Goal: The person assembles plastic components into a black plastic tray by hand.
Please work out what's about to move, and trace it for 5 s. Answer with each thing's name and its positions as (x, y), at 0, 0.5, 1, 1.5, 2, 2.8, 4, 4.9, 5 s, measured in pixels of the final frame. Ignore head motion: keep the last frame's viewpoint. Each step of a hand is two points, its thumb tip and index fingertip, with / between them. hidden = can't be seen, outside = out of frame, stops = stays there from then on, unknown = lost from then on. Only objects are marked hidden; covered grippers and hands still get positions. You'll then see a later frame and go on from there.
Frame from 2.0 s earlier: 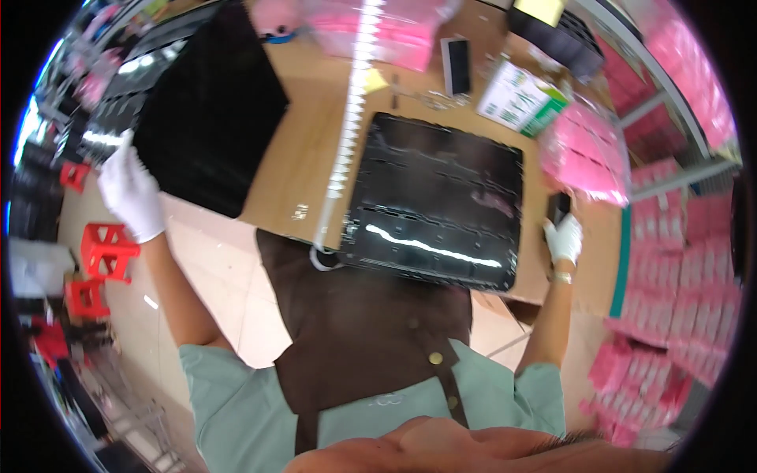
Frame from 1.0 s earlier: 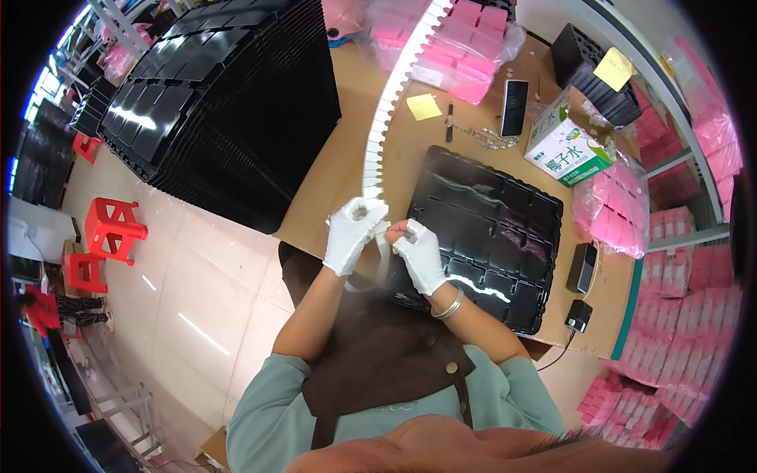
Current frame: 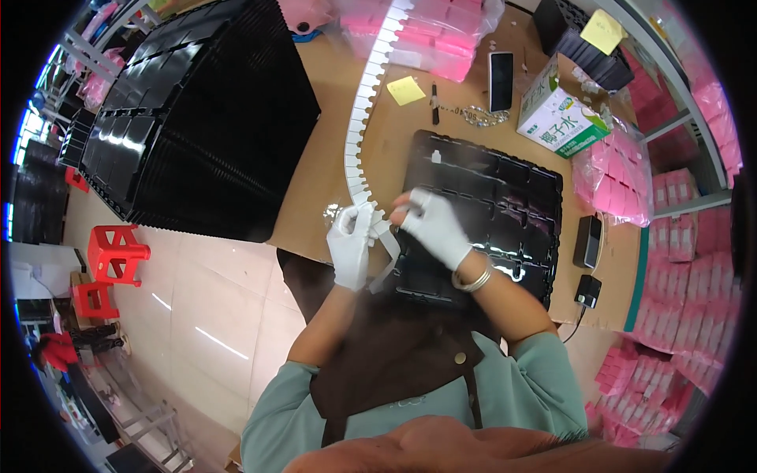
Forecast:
white adhesive tab strip: (358, 124) (391, 146) (345, 138) (379, 139) (365, 111) (397, 118) (390, 122) (378, 118) (377, 118)
small white adhesive tab: hidden (403, 239) (409, 258) (414, 275) stops
small white adhesive tab: hidden hidden hidden (401, 243) (533, 197) (551, 191) (551, 191) (546, 194) (545, 191)
left hand: (367, 206)/(374, 207) (383, 207)/(395, 208) (345, 208)/(354, 202) (390, 227)/(393, 219) (381, 209)/(390, 204) (421, 230)/(421, 233) (391, 216)/(400, 209) (383, 215)/(390, 212) (386, 214)/(393, 210)
right hand: (394, 218)/(399, 209) (411, 245)/(414, 238) (417, 271)/(419, 267) (402, 250)/(402, 242) (535, 195)/(537, 195) (428, 252)/(432, 245) (535, 289)/(537, 287) (543, 191)/(541, 185) (544, 187)/(544, 181)

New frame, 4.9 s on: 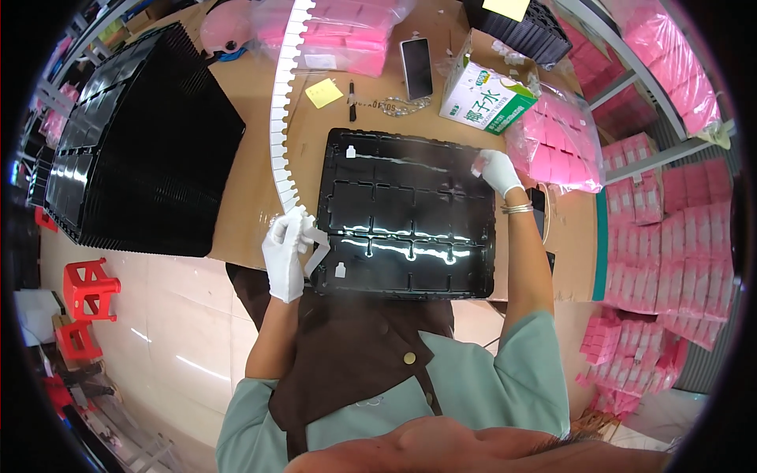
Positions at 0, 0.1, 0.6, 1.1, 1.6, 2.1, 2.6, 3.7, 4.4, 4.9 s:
white adhesive tab strip: (279, 124) (279, 125) (290, 130) (280, 136) (283, 131) (269, 139) (278, 142) (301, 137) stops
left hand: (295, 215)/(304, 211) (299, 214)/(308, 210) (308, 213)/(318, 210) (301, 218)/(307, 215) (303, 211)/(308, 209) (289, 229)/(294, 226) (293, 225)/(296, 222) (297, 256)/(293, 247) (324, 261)/(315, 249) (325, 261)/(317, 249)
right hand: (476, 170)/(474, 164) (476, 166)/(476, 160) (479, 161)/(479, 162) (478, 162)/(482, 162) (465, 149)/(469, 153) (363, 146)/(362, 146) (372, 141)/(369, 145) (356, 264)/(353, 265) (353, 263)/(349, 264) (357, 267)/(355, 269)

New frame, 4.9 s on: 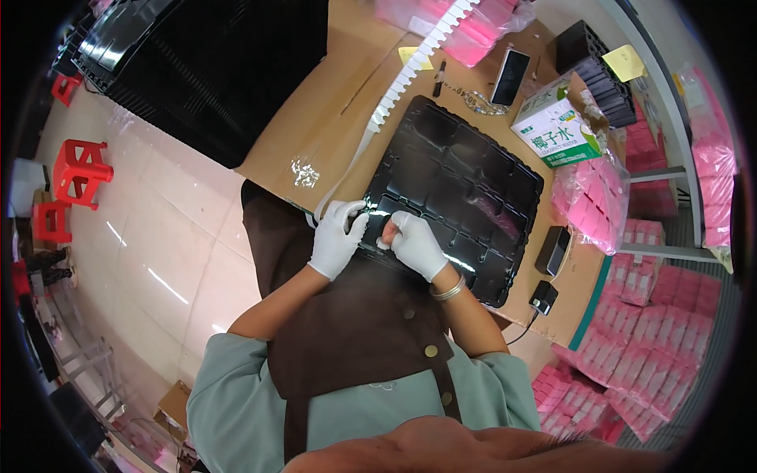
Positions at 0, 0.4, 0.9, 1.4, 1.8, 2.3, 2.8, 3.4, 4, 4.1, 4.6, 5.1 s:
pink foam grid sheet: hidden hidden hidden (607, 191) (493, 196) (468, 195) (463, 206) (471, 205) (458, 203) stops
left hand: (365, 220)/(360, 205) (360, 221)/(356, 207) (356, 220)/(353, 209) (368, 191)/(378, 190) (436, 179)/(436, 182) (408, 189)/(398, 166) (385, 220)/(375, 180) (442, 196)/(441, 157) (448, 159)/(440, 118) (440, 165)/(432, 125) (434, 171)/(427, 132) (360, 257)/(376, 242)
right hand: (391, 237)/(390, 239) (592, 118)/(591, 117) (601, 185)/(601, 182) (620, 199)/(613, 199) (497, 235)/(506, 228) (500, 248)/(514, 244) (500, 263)/(506, 259) (511, 225)/(538, 212) (494, 189)/(526, 176) (491, 201)/(523, 184) (512, 208)/(522, 191) (489, 296)/(493, 278)

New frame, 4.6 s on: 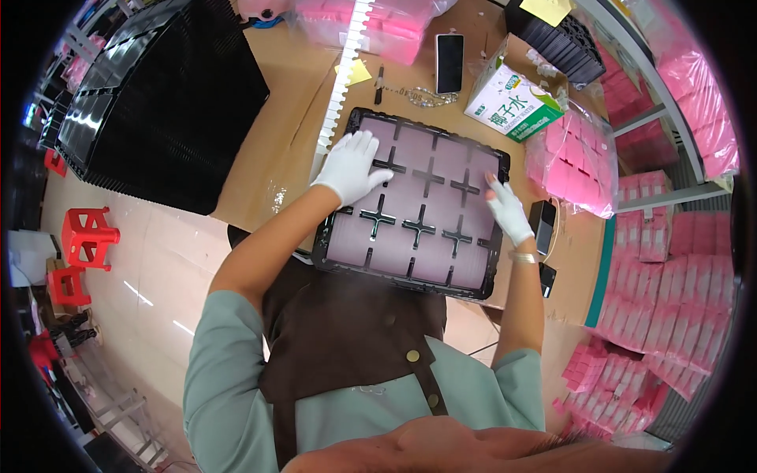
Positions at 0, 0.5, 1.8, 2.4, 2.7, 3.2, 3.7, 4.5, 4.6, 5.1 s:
white adhesive tab strip: (335, 101) (335, 101) (335, 101) (335, 101) (335, 101) (356, 45) (313, 56) (290, 57) (290, 56) (327, 63)
black plastic tray: (416, 201) (419, 202) (91, 81) (112, 60) (110, 68) (107, 76) stops
pink foam grid sheet: (419, 202) (420, 203) (111, 75) hidden hidden hidden hidden hidden hidden hidden
small white adhesive tab: hidden hidden hidden hidden hidden hidden (325, 174) (383, 135) (381, 135) (371, 133)
left hand: (388, 177)/(374, 141) (330, 273)/(342, 256) (47, 257)/(25, 257) (120, 109)/(123, 91) (111, 121)/(115, 105) (340, 129)/(336, 129) (312, 143)/(315, 137) (293, 143)/(304, 144) (296, 142)/(306, 143) (327, 139)/(339, 145)
right hand: (480, 195)/(490, 175) (471, 290)/(475, 270) (502, 242)/(522, 192) (409, 244)/(406, 240) (409, 239)/(407, 236) (388, 232)/(384, 227) (321, 168)/(325, 160) (384, 133)/(397, 108) (368, 129)/(383, 112) (346, 175)/(349, 171)

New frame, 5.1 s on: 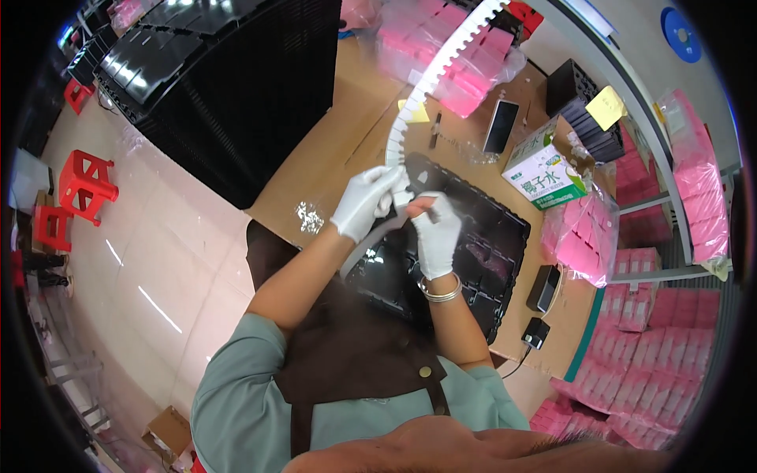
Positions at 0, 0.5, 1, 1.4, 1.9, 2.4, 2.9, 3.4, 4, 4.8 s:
white adhesive tab strip: (414, 101) (370, 101) (407, 98) (408, 92) (434, 102) (423, 107) (390, 117) (408, 131) (400, 119) (402, 103)
small white adhesive tab: (403, 203) (372, 280) stops
small white adhesive tab: hidden hidden (407, 203) (471, 220) (513, 231) stops
left hand: (396, 173)/(403, 181) (373, 155)/(377, 162) (403, 175)/(408, 181) (392, 155)/(398, 161) (427, 179)/(430, 184) (432, 197)/(431, 186) (368, 157)/(381, 160) (384, 169)/(395, 171) (373, 163)/(384, 167) (380, 166)/(388, 170)
right hand: (404, 210)/(407, 208) (379, 274)/(384, 266) (406, 204)/(408, 200) (494, 221)/(497, 221) (513, 225)/(530, 216) (430, 213)/(435, 211) (512, 281)/(515, 278) (480, 318)/(484, 317) (510, 277)/(510, 278) (513, 229)/(516, 228)

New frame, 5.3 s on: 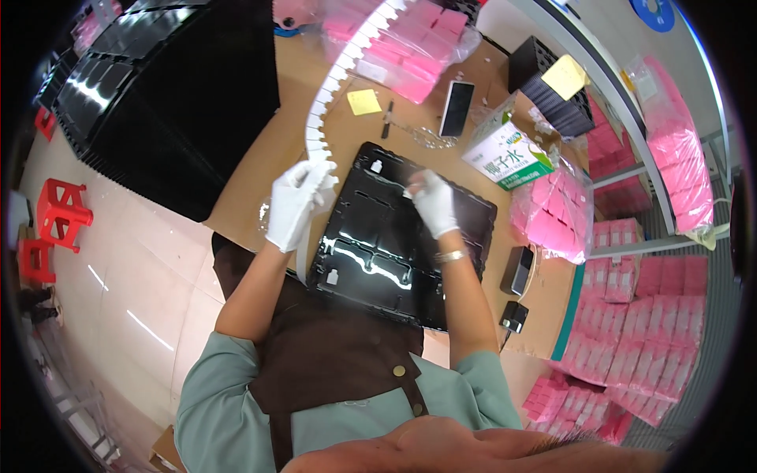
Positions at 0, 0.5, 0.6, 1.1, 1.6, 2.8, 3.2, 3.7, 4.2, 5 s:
white adhesive tab strip: (322, 101) (322, 92) (323, 92) (332, 97) (366, 86) stops
pink foam grid sheet: hidden hidden hidden hidden hidden hidden hidden (579, 199) (437, 222) (413, 241)
left hand: (326, 167)/(333, 168) (310, 170)/(319, 175) (312, 171)/(321, 176) (305, 167)/(312, 165) (286, 196)/(282, 186) (252, 271)/(260, 254) (311, 232)/(320, 227) (330, 225)/(342, 219) (386, 221)/(391, 226) (336, 268)/(331, 247)
right hand: (420, 188)/(416, 184) (386, 165)/(387, 166) (389, 163)/(389, 164) (367, 259)/(358, 258) (351, 272)/(344, 271) (552, 140)/(550, 138) (565, 189)/(565, 191) (596, 220)/(593, 215) (418, 257)/(424, 248) (461, 302)/(457, 307)

